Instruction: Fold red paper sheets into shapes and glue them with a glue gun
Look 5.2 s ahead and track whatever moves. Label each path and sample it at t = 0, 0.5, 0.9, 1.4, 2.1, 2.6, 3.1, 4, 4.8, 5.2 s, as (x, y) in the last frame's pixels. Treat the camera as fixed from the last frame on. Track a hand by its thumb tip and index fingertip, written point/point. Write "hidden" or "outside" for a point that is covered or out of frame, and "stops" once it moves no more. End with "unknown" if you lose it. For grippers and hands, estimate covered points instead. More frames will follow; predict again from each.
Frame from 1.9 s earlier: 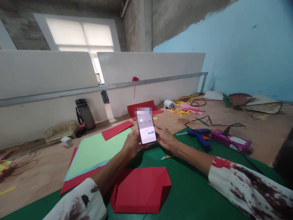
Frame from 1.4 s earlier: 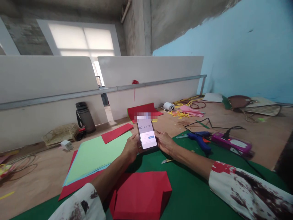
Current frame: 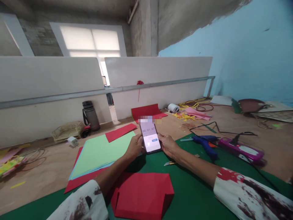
left hand: (145, 137)/(149, 136) (145, 138)/(150, 136) (145, 137)/(149, 136) (145, 137)/(150, 136) (144, 138)/(149, 136) (144, 138)/(149, 136) (146, 134)/(149, 132) (148, 134)/(149, 134) (140, 127)/(149, 138) (138, 127)/(150, 136)

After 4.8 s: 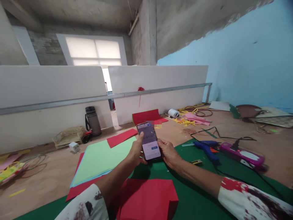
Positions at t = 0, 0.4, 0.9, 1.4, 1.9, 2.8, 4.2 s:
black smartphone: (149, 141) (151, 141) (153, 133) (151, 130) (150, 129) (149, 129) (147, 136)
left hand: (142, 132)/(150, 143) (140, 132)/(151, 140) (149, 133)/(154, 132) (147, 130)/(150, 129) (146, 131)/(150, 129) (150, 145)/(148, 132) (129, 183)/(131, 171)
right hand: (155, 139)/(153, 143) (155, 138)/(155, 140) (158, 130)/(156, 131) (157, 132)/(154, 130) (156, 133)/(153, 131) (156, 135)/(153, 130) (154, 140)/(151, 137)

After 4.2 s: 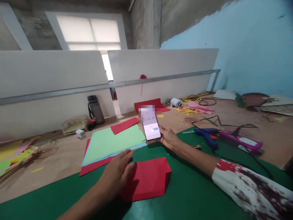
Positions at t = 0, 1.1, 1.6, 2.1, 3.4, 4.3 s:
black smartphone: (151, 124) (149, 129) (151, 132) (154, 136) stops
creased red paper sheet: (145, 179) (145, 179) (145, 179) (145, 177) (132, 170) (131, 171)
left hand: (134, 164)/(136, 154) (146, 140)/(149, 134) (144, 140)/(147, 137) (136, 164)/(140, 160) (118, 208)/(119, 181) (122, 203)/(125, 180)
right hand: (157, 128)/(154, 125) (155, 131)/(151, 128) (156, 130)/(153, 130) (157, 128)/(157, 128) (147, 172)/(146, 173) (144, 176)/(145, 179)

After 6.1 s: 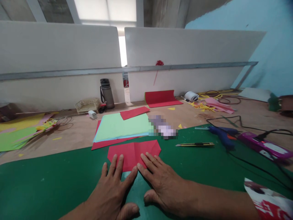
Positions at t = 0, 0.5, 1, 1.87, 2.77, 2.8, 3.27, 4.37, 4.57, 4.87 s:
left hand: (135, 211)/(137, 168) (140, 212)/(140, 168) (122, 207)/(126, 168) (118, 166)/(118, 174) (124, 173)/(124, 172) (125, 173)/(125, 171) (132, 161)/(132, 170) (133, 158)/(136, 162) (128, 163)/(132, 166) (105, 171)/(114, 170)
right hand: (142, 200)/(137, 166) (146, 199)/(140, 166) (154, 196)/(146, 163) unknown

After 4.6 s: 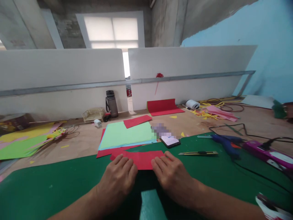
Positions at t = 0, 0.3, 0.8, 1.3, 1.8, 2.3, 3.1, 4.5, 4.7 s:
creased red paper sheet: (139, 160) (139, 165) (144, 167) (143, 167) (144, 168) (145, 164) (121, 170) (132, 183) (132, 184)
left hand: (131, 169)/(135, 173) (109, 177)/(117, 177) (137, 173)/(138, 156) (147, 187)/(140, 153) (147, 189)/(142, 153) (141, 173)/(138, 146) (127, 162)/(134, 153) (139, 195)/(139, 170) (139, 206)/(139, 175)
right hand: (159, 168)/(153, 168) (161, 177)/(156, 176) (149, 187)/(152, 181) (154, 170)/(149, 147) (155, 160)/(149, 148) (155, 151)/(156, 156) (148, 178)/(146, 181) (145, 168)/(142, 172) (146, 166)/(143, 171)

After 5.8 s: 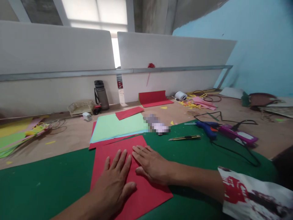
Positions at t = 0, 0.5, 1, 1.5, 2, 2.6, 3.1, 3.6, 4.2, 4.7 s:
creased red paper sheet: (130, 176) (131, 173) (135, 175) (134, 170) (132, 174) (134, 176) (132, 180) (135, 182) (137, 182) (139, 180)
left hand: (137, 183)/(132, 159) (143, 207)/(143, 169) (146, 162)/(149, 155) (147, 132)/(148, 134) (104, 151)/(101, 144) (110, 152)/(109, 142) (111, 152)/(112, 143) (111, 164)/(115, 147) (113, 155)/(120, 140) (123, 161)/(129, 152)
right hand: (135, 173)/(131, 155) (142, 166)/(140, 160) (145, 155)/(146, 156) (157, 130)/(154, 130) (144, 140)/(145, 126) (147, 139)/(145, 127) (133, 168)/(124, 152) unknown

